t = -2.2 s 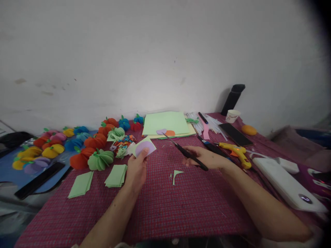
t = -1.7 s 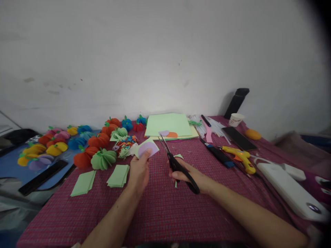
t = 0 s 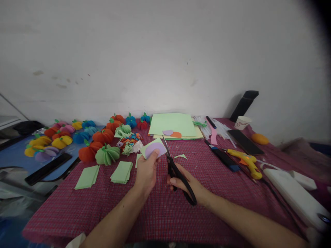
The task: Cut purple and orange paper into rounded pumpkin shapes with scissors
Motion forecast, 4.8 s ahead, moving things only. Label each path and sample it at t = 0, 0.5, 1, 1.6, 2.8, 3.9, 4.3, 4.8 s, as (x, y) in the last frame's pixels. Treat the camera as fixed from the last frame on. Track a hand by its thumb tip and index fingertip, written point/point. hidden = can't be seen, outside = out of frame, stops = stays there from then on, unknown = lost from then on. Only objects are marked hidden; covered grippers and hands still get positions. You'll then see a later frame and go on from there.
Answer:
black-handled scissors: (172, 167) (172, 167) (172, 167) (172, 166) (176, 166) (182, 164) (185, 164) (194, 165)
right hand: (171, 180)/(168, 170) (170, 179)/(168, 171) (171, 178)/(168, 170) (170, 178)/(168, 170) (175, 178)/(171, 169) (183, 176)/(179, 170) (188, 176)/(181, 170) (203, 180)/(189, 169)

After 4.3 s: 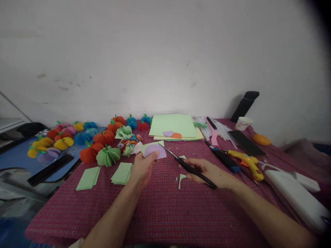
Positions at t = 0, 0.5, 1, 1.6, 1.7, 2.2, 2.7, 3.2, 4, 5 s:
black-handled scissors: (185, 165) (194, 166) (182, 148) (174, 158) (174, 157) (177, 146) (178, 146) (203, 173) (190, 184) (176, 175)
purple template with green paper: (154, 151) (155, 151) (169, 164) (172, 169) (172, 169) (168, 157) (166, 156) (161, 154) (159, 153) (161, 155)
left hand: (159, 152)/(156, 150) (160, 152)/(158, 148) (173, 167)/(174, 165) (175, 174)/(172, 177) (175, 174)/(174, 175) (172, 161)/(171, 154) (170, 159)/(170, 155) (162, 153)/(161, 151) (162, 153)/(160, 150) (163, 155)/(163, 154)
right hand: (188, 178)/(181, 171) (203, 181)/(189, 170) (181, 167)/(179, 149) (178, 173)/(172, 158) (178, 172)/(172, 158) (176, 161)/(174, 147) (174, 161)/(174, 146) (208, 195)/(193, 180) (192, 201)/(183, 192) (173, 186)/(170, 178)

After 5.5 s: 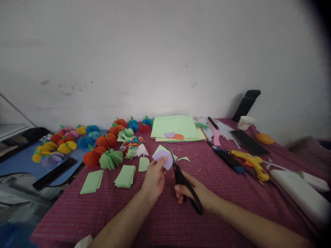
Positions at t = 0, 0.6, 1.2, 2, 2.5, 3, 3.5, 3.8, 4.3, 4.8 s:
black-handled scissors: (179, 176) (179, 176) (182, 176) (185, 177) (187, 177) (189, 178) (191, 178) stops
purple template with green paper: (163, 158) (163, 158) (164, 158) (165, 159) (166, 160) (166, 160) (168, 161) (168, 162) stops
left hand: (166, 157)/(166, 156) (166, 157)/(165, 155) (168, 157)/(166, 156) (170, 158)/(168, 157) (171, 158)/(169, 155) (171, 159)/(170, 157) (172, 161)/(171, 158) stops
right hand: (175, 187)/(174, 180) (176, 186)/(174, 179) (179, 187)/(176, 180) (184, 189)/(181, 183) (186, 190)/(182, 183) (188, 189)/(183, 184) (191, 190)/(186, 184) (190, 190)/(186, 183) (190, 189)/(186, 183) (193, 191)/(189, 185)

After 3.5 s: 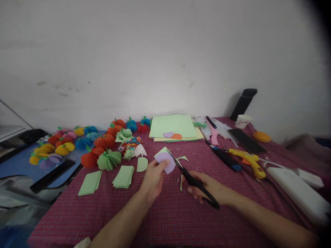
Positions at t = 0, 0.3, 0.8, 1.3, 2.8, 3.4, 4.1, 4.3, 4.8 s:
black-handled scissors: (188, 177) (188, 177) (188, 176) (189, 177) (199, 176) (222, 151) (184, 154) (185, 153) (189, 152)
purple template with green paper: (165, 161) (166, 161) (167, 162) (168, 162) (170, 165) (172, 167) (176, 170) (177, 170) (179, 169)
left hand: (170, 161)/(169, 158) (171, 162)/(170, 157) (171, 163)/(170, 157) (171, 163)/(171, 157) (174, 165)/(175, 161) (177, 167)/(177, 163) (181, 173)/(182, 169) (183, 172)/(182, 167) (176, 165)/(180, 162)
right hand: (188, 189)/(184, 183) (188, 189)/(183, 183) (187, 188)/(183, 182) (191, 190)/(187, 184) (200, 189)/(193, 182) (217, 169)/(212, 157) (179, 172)/(180, 157) (179, 171)/(181, 157) (180, 167)/(183, 155)

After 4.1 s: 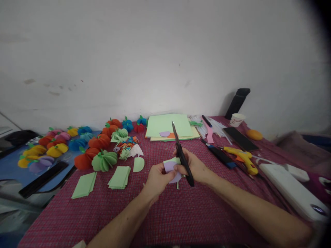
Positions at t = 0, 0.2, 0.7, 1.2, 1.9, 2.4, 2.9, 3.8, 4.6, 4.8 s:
black-handled scissors: (180, 153) (181, 152) (185, 151) (184, 152) (182, 153) (207, 181) (201, 185) (184, 173) stops
purple template with green paper: (173, 169) (174, 169) (176, 168) (175, 168) (173, 169) (166, 163) stops
left hand: (178, 172)/(178, 168) (179, 171)/(179, 166) (172, 164)/(176, 161) (173, 164)/(176, 167) (172, 164)/(174, 163) (165, 157)/(165, 157) (164, 157)/(164, 156) (164, 157)/(165, 158) stops
right hand: (175, 171)/(177, 157) (175, 170)/(177, 156) (176, 167)/(179, 154) (178, 168)/(179, 155) (175, 169)/(178, 155) (212, 198)/(201, 188) (205, 199)/(198, 195) (183, 186)/(181, 181) (181, 182)/(179, 180) (182, 182)/(179, 180)

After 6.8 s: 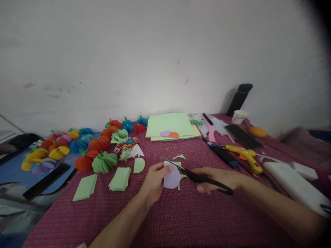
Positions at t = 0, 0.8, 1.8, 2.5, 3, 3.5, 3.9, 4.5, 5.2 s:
black-handled scissors: (195, 177) (193, 176) (196, 174) (199, 174) (200, 171) (199, 171) (200, 171) (186, 159) hidden
purple template with green paper: (172, 174) (171, 175) (173, 176) (174, 180) (175, 181) (174, 182) (174, 182) (166, 169) (161, 162)
left hand: (173, 167)/(173, 169) (173, 166)/(173, 169) (175, 168)/(175, 170) (178, 172)/(177, 174) (179, 173)/(178, 175) (179, 174)/(178, 176) (179, 175)/(179, 176) (167, 161)/(168, 161) (160, 155)/(161, 156)
right hand: (198, 191)/(190, 185) (196, 189)/(190, 185) (199, 187)/(193, 184) (205, 189)/(190, 179) (206, 186)/(192, 178) (206, 184)/(195, 178) (206, 184)/(194, 178) (189, 164)/(189, 158) unknown

